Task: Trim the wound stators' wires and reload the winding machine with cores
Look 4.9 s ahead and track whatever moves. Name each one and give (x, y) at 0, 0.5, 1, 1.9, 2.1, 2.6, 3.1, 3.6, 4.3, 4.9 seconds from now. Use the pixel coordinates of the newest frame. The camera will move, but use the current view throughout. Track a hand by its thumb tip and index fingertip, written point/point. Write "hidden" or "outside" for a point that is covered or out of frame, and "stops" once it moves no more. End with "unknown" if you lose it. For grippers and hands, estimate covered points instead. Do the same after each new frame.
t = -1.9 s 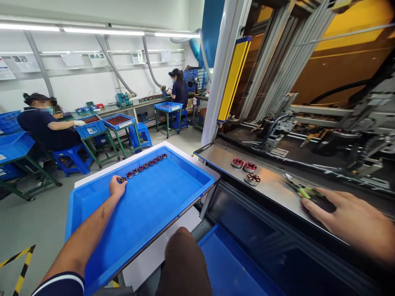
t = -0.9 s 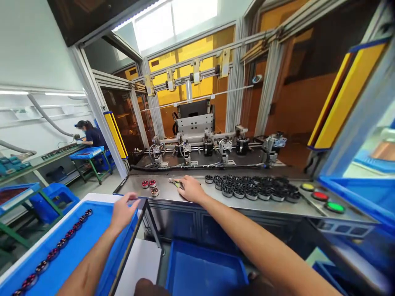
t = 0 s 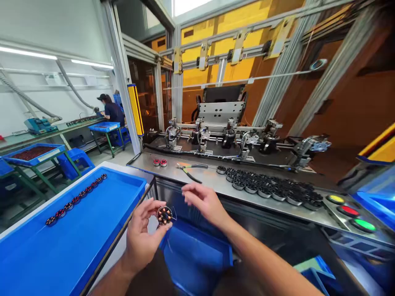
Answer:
copper-wound stator: (164, 215) (188, 256) (192, 253) (187, 243) (197, 252) (198, 255) (202, 269) (202, 266) (200, 267) (200, 272)
left hand: (167, 222)/(152, 198) (195, 271)/(177, 226) (195, 264)/(181, 225) (195, 261)/(180, 220) (195, 266)/(185, 226) (200, 276)/(202, 242) (204, 279)/(205, 252) (205, 279)/(206, 252) (206, 277)/(206, 251) (204, 285)/(209, 256)
right hand: (182, 191)/(181, 193) outside outside (205, 276)/(212, 282) (209, 273)/(217, 265) (216, 259)/(220, 275) (216, 269)/(217, 277) (215, 268)/(218, 259) (220, 274)/(220, 282) (221, 280)/(217, 273)

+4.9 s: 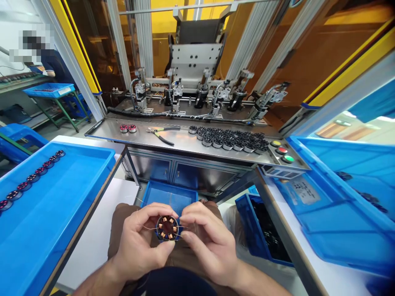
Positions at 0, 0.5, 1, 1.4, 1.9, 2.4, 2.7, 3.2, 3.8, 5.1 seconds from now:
copper-wound stator: (167, 229) (169, 228) (170, 226) (177, 233) (177, 224) (176, 222) (178, 222) (184, 222) (184, 224) (181, 234)
left hand: (170, 240)/(175, 216) (171, 240)/(177, 215) (175, 238)/(177, 213) (185, 252)/(186, 225) (186, 236)/(179, 210) (187, 253)/(177, 209) (170, 233)/(183, 219) (159, 236)/(166, 226) (177, 238)/(182, 222) (170, 228)/(181, 223)
right hand: (185, 232)/(182, 229) (186, 230)/(181, 227) (191, 241)/(186, 238) (189, 263)/(180, 245) (196, 231)/(189, 229) (194, 224)/(188, 231) (193, 222)/(190, 232) (198, 216)/(196, 229) (201, 228)/(197, 238) (198, 237)/(191, 240)

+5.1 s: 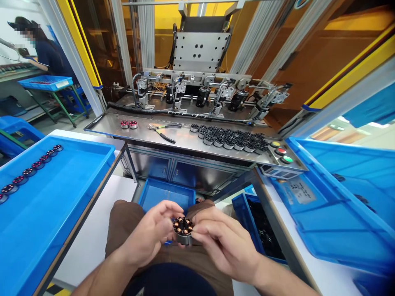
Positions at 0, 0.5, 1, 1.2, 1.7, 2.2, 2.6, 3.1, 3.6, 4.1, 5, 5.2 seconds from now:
copper-wound stator: (183, 229) (187, 230) (186, 227) (188, 222) (190, 237) (178, 254) (181, 222) (184, 207) (192, 212) (181, 205) (185, 216) (184, 214)
left hand: (173, 223)/(183, 219) (187, 231)/(194, 219) (188, 232)/(195, 220) (180, 242)/(181, 216) (179, 239)/(193, 232) (169, 221)/(189, 266) (162, 228)/(162, 198) (186, 222)/(183, 193) (186, 221)/(183, 204) (181, 222)/(176, 208) (189, 233)/(188, 204) (187, 230)/(186, 203)
right hand: (201, 232)/(194, 235) (205, 246)/(208, 210) (202, 233)/(195, 234) (202, 223)/(197, 229) unknown

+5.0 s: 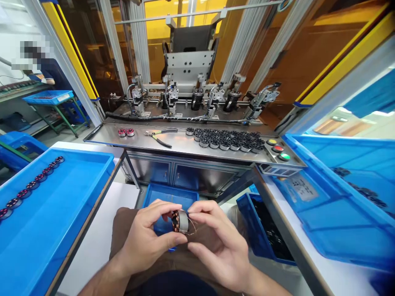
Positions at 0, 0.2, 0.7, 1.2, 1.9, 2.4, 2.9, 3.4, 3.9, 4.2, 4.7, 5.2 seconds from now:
copper-wound stator: (180, 221) (179, 220) (179, 224) (181, 245) (146, 226) (121, 211) (128, 217) (161, 215) (162, 220) (162, 219) (160, 222) (162, 224)
green and black cutting pliers: (157, 136) (157, 136) (157, 136) (157, 136) (157, 136) (157, 139) (175, 134) (189, 251) (185, 254) stops
left hand: (185, 239)/(183, 209) (183, 235)/(181, 208) (177, 233)/(186, 214) (174, 252)/(191, 238) (149, 235)/(149, 216) (126, 218)/(121, 201) (132, 227)/(129, 206) (164, 224)/(162, 204) (165, 229)/(164, 209) (166, 228)/(165, 208) (157, 223)/(159, 215) (161, 231)/(164, 221)
right hand: (189, 240)/(187, 218) (197, 229)/(198, 237) (217, 218)/(212, 221) (204, 224)/(204, 235) (168, 191)/(171, 187) (157, 147)/(159, 140) (175, 130)/(169, 136) (187, 277)/(180, 236) (187, 272)/(175, 236) (188, 265)/(175, 236) (190, 264)/(178, 231) (188, 262)/(175, 229)

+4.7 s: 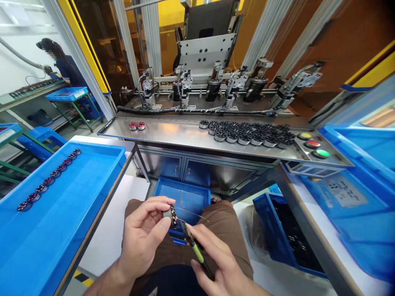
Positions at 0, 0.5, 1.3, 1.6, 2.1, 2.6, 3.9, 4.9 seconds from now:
copper-wound stator: (170, 216) (172, 219) (176, 224) (176, 224) (175, 223) (177, 220) (152, 215) (90, 227)
green and black cutting pliers: (196, 249) (195, 248) (196, 246) (197, 238) (211, 245) (210, 261) (204, 231) (171, 130)
left hand: (167, 216)/(170, 209) (171, 225)/(175, 216) (173, 232)/(177, 222) (172, 231)/(176, 222) (173, 228)/(177, 215) (171, 227)/(175, 216) (144, 221)/(148, 188) (101, 233)/(95, 208)
right hand: (201, 260)/(189, 227) (199, 259)/(186, 225) (201, 257)/(187, 224) (201, 250)/(188, 220) (215, 263)/(197, 225) outside/(196, 240) (205, 253)/(191, 220) (172, 135)/(171, 127)

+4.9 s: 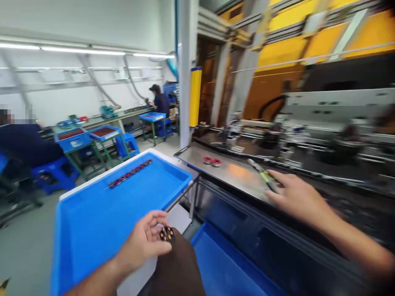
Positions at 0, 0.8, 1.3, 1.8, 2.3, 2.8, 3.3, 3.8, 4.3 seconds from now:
copper-wound stator: (167, 235) (97, 193) (115, 185) stops
red-wound stator: (207, 160) (207, 160) (207, 160) (207, 160) (212, 176) (224, 218) (265, 290) (272, 290) (273, 294)
green and black cutting pliers: (265, 177) (253, 175) (246, 174) (248, 168) (247, 170) (270, 179) stops
left hand: (173, 247)/(168, 218) (101, 188)/(98, 182) (144, 162)/(139, 155) (202, 149)/(201, 146) unknown

